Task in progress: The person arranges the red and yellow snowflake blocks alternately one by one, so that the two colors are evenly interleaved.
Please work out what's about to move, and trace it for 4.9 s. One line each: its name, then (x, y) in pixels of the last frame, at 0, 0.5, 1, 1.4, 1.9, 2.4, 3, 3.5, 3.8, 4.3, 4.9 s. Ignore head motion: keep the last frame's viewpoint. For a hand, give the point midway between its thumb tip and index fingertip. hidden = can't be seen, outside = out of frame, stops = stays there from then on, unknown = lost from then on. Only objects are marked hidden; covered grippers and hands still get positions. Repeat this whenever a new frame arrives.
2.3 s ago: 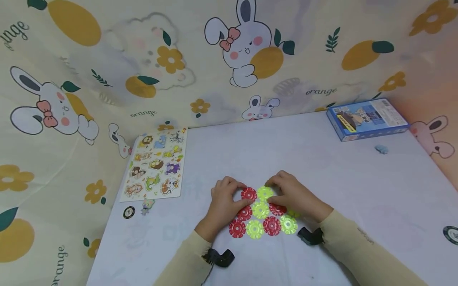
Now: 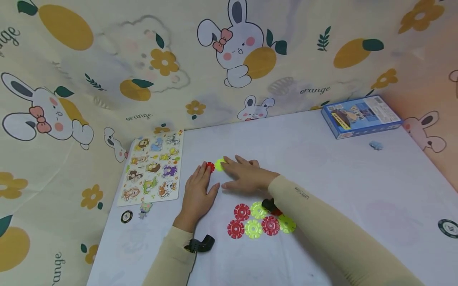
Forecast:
red snowflake block: (276, 211) (276, 211) (276, 211) (276, 207) (262, 185) (245, 170) (237, 167) (232, 164) stops
left hand: (220, 175) (229, 179) unknown
right hand: (227, 174) (268, 168) (286, 198) (281, 205) (267, 179) (251, 179) unknown

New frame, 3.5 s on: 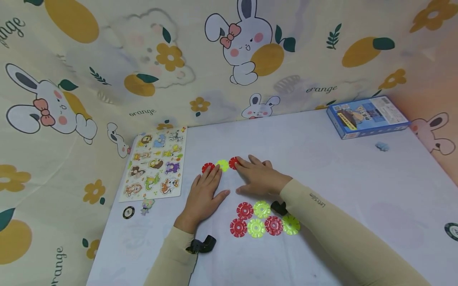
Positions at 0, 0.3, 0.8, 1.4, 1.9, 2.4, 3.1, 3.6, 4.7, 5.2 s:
yellow snowflake block: (299, 208) (299, 208) (299, 208) (299, 210) (297, 198) (264, 166) (254, 161) (249, 159) stops
right hand: (240, 178) (241, 169) (287, 171) (302, 209) (298, 192) (273, 164) (255, 174) (251, 172) (247, 193) (247, 209)

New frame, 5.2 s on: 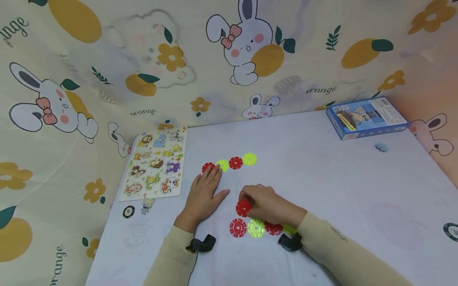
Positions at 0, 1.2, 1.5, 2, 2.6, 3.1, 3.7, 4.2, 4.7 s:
red snowflake block: (244, 208) (267, 157) stops
yellow snowflake block: (262, 209) (262, 209) (262, 209) (262, 209) (262, 209) (262, 209) (262, 209) (261, 208) (269, 193)
right hand: (247, 208) (271, 170) (266, 168) (265, 170) unknown

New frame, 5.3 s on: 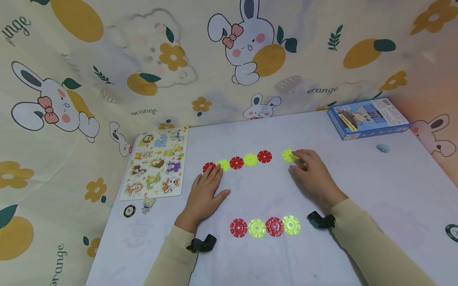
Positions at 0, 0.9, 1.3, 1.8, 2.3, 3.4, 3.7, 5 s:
yellow snowflake block: (290, 156) (279, 156) stops
red snowflake block: (275, 226) (275, 226) (275, 226) (275, 226) (275, 226) (304, 156) (299, 154) (294, 152)
right hand: (294, 161) (280, 170) (279, 168) (282, 181) (276, 224) (311, 164) (302, 167) (307, 180)

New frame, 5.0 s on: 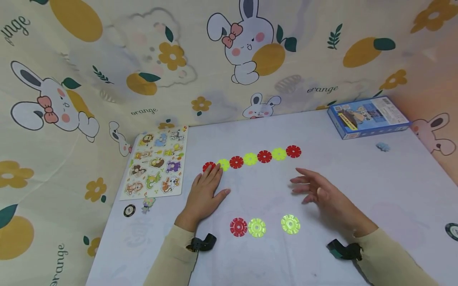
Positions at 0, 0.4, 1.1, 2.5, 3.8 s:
yellow snowflake block: (291, 224) (290, 224) (299, 198) (308, 149) (308, 149)
right hand: (307, 179) (294, 222) (302, 194) (308, 163) (250, 208)

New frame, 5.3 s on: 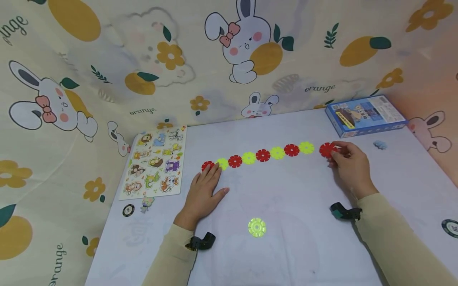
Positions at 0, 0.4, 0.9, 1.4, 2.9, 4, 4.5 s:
yellow snowflake block: (257, 227) (257, 227) (257, 227) (257, 227) (265, 230) (339, 147) (336, 143)
right hand: (335, 147) (325, 152) (322, 154) (322, 155) (261, 232) (350, 145) (335, 154)

